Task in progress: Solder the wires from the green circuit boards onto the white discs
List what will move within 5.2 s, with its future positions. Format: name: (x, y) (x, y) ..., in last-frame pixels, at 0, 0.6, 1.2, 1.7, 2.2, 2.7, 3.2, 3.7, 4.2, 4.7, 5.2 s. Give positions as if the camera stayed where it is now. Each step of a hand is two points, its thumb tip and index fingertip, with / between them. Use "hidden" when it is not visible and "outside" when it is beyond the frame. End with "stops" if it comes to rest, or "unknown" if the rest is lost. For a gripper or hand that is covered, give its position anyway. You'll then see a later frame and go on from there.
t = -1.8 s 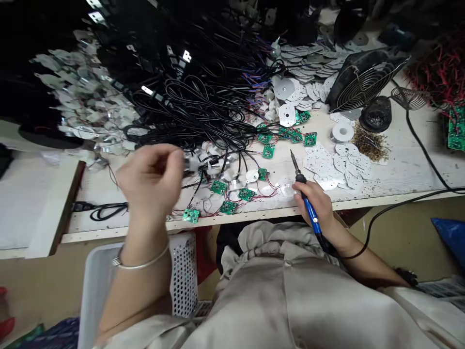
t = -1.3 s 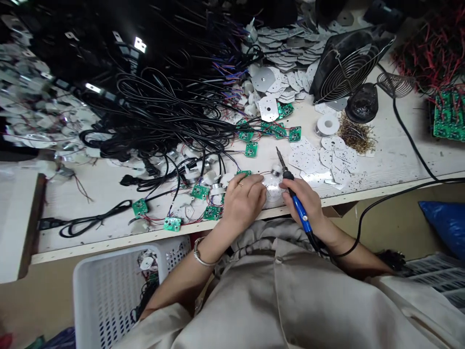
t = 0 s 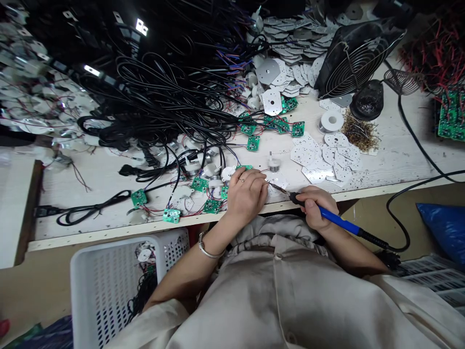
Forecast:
blue soldering iron: (331, 216) (336, 215) (337, 212) (337, 212) (343, 212) (351, 198) (324, 196) (302, 205) (285, 200) (284, 198) (319, 200)
white disc: (276, 188) (276, 188) (276, 188) (276, 188) (276, 188) (276, 188) (278, 187) (253, 203) stops
white disc: (315, 172) (315, 172) (315, 172) (315, 172) (315, 172) (315, 172) (311, 171) (275, 190) (265, 189) (263, 185) (273, 177)
left hand: (267, 184)/(267, 185) (266, 184)/(268, 185) (267, 190)/(268, 192) (267, 189)/(269, 191) (267, 189)/(268, 191) (269, 191)/(269, 190) (272, 172)/(273, 162) (227, 182)/(219, 166) (252, 186)/(253, 182) (253, 171)/(251, 163) (261, 160)/(261, 158)
right hand: (307, 200)/(296, 199) (319, 199)/(308, 195) (318, 200)/(305, 198) (315, 197)/(303, 197) (327, 197)/(312, 196) (336, 184)/(339, 174) (314, 182)/(313, 175) (293, 186)/(286, 183) (280, 192)/(269, 184) (277, 188)/(266, 176) (305, 189)/(302, 179)

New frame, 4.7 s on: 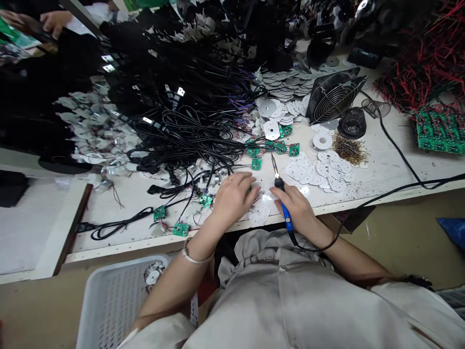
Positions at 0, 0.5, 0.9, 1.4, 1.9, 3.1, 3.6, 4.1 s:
blue soldering iron: (285, 208) (315, 208) (407, 201) (391, 195) (387, 192) (318, 214) (316, 213) (322, 215)
white disc: (266, 198) (275, 191) stops
left hand: (257, 185)/(255, 179) (264, 176)/(265, 175) (273, 179)/(274, 180) (272, 184)/(273, 185) (272, 187)/(273, 188) (264, 192)/(266, 196) stops
right hand: (279, 200)/(268, 189) (302, 199)/(298, 189) (399, 176)/(386, 172) (382, 170)/(371, 167) (379, 167)/(367, 165) (300, 201)/(289, 202) (296, 201)/(286, 202) (303, 200)/(292, 198)

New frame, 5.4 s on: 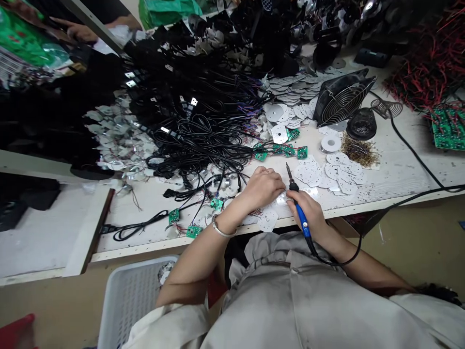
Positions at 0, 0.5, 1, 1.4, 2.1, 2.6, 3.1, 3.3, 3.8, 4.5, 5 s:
blue soldering iron: (300, 211) (301, 209) (299, 209) (301, 210) (327, 223) (327, 216) (327, 215) (326, 217) (313, 218) (296, 219) (295, 216)
white disc: (281, 198) (283, 199) (281, 198) (281, 196) (282, 195) (282, 195) (282, 195) (282, 195) (279, 199) (274, 206) (274, 206)
left hand: (283, 188)/(282, 191) (282, 189)/(283, 191) (273, 193)/(274, 196) (274, 194)/(275, 197) (272, 195)/(275, 197) (272, 194)/(275, 197) (272, 194)/(274, 197) (272, 195)/(274, 197) (277, 199)/(278, 197) (274, 197)/(274, 196) (233, 194)/(233, 189)
right hand: (289, 202)/(284, 195) (289, 201)/(284, 193) (289, 202)/(285, 193) (289, 204)/(283, 193) (315, 213)/(304, 202) (307, 204)/(297, 202) stops

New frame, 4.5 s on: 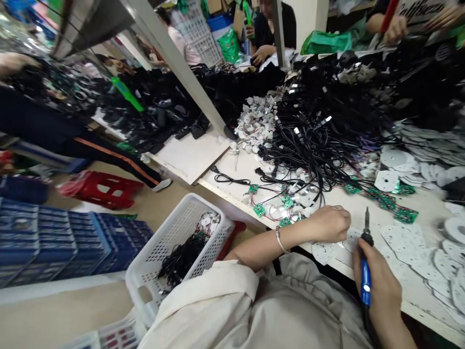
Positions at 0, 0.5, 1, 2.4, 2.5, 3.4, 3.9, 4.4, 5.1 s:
blue soldering iron: (365, 271) (367, 268) (364, 269) (362, 258) (363, 259) (393, 275) (443, 329) (445, 337) (438, 326)
small silver motor: hidden hidden hidden (352, 200) (354, 208) (355, 206) (358, 210) stops
white disc: (352, 239) (352, 239) (352, 239) (352, 239) (352, 239) (358, 243) (360, 248) stops
left hand: (347, 231)/(344, 229) (314, 202)/(312, 197) (234, 170)/(235, 173) (354, 200)/(350, 200) (354, 219)/(354, 222) (355, 232)/(355, 236) (350, 235)/(350, 239) stops
right hand: (356, 253)/(360, 237) (355, 254)/(360, 238) (356, 253)/(360, 238) (359, 251)/(355, 231) (359, 251)/(355, 230) (377, 250)/(378, 239) (411, 282)/(399, 270) (412, 287)/(392, 277) (406, 282)/(389, 273)

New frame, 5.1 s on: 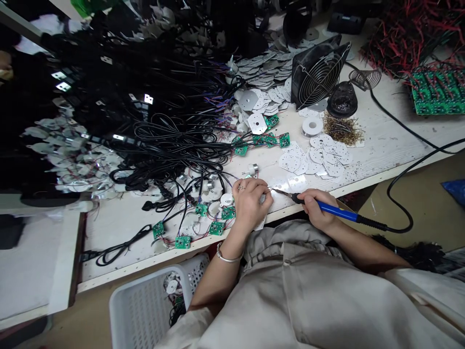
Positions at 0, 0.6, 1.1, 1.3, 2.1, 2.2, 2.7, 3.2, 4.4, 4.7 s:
blue soldering iron: (328, 207) (331, 208) (302, 211) (300, 214) (301, 204) (301, 205) (336, 203) (330, 202) (329, 206) (329, 206)
white disc: (278, 193) (278, 193) (275, 192) (273, 195) (273, 194) (273, 197) (269, 199) stops
right hand: (304, 196)/(297, 199) (308, 194)/(300, 192) (287, 201)/(281, 193) (285, 202)/(279, 195) (287, 198)/(280, 192) (288, 198)/(281, 192) (313, 192)/(303, 195) (306, 194)/(298, 197) (304, 199)/(297, 199) (306, 198)/(298, 199)

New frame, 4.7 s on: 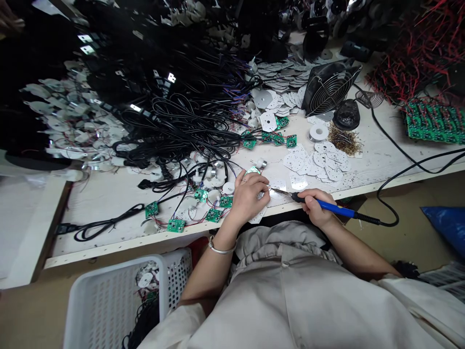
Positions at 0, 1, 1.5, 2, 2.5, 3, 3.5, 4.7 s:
blue soldering iron: (327, 206) (315, 203) (304, 175) (302, 186) (297, 195) (288, 196) (286, 193) (274, 192)
white disc: (278, 186) (278, 186) (278, 186) (278, 186) (278, 186) (278, 186) (278, 186) (262, 184)
green circuit board with wires: (249, 143) (249, 143) (249, 143) (249, 143) (250, 141) (239, 149) (239, 160) (247, 165)
left hand: (266, 191)/(268, 194) (266, 191)/(267, 194) (266, 195)/(268, 192) (258, 196)/(259, 191) (250, 153)/(247, 150) (238, 153)/(240, 154) (246, 163)/(248, 159) (261, 186)/(261, 187)
right hand: (306, 196)/(297, 196) (304, 194)/(301, 188) (296, 170)/(294, 155) (288, 181)/(290, 169) (284, 190)/(286, 179) (281, 193)/(274, 182) (281, 192)/(273, 181) (271, 192)/(263, 179)

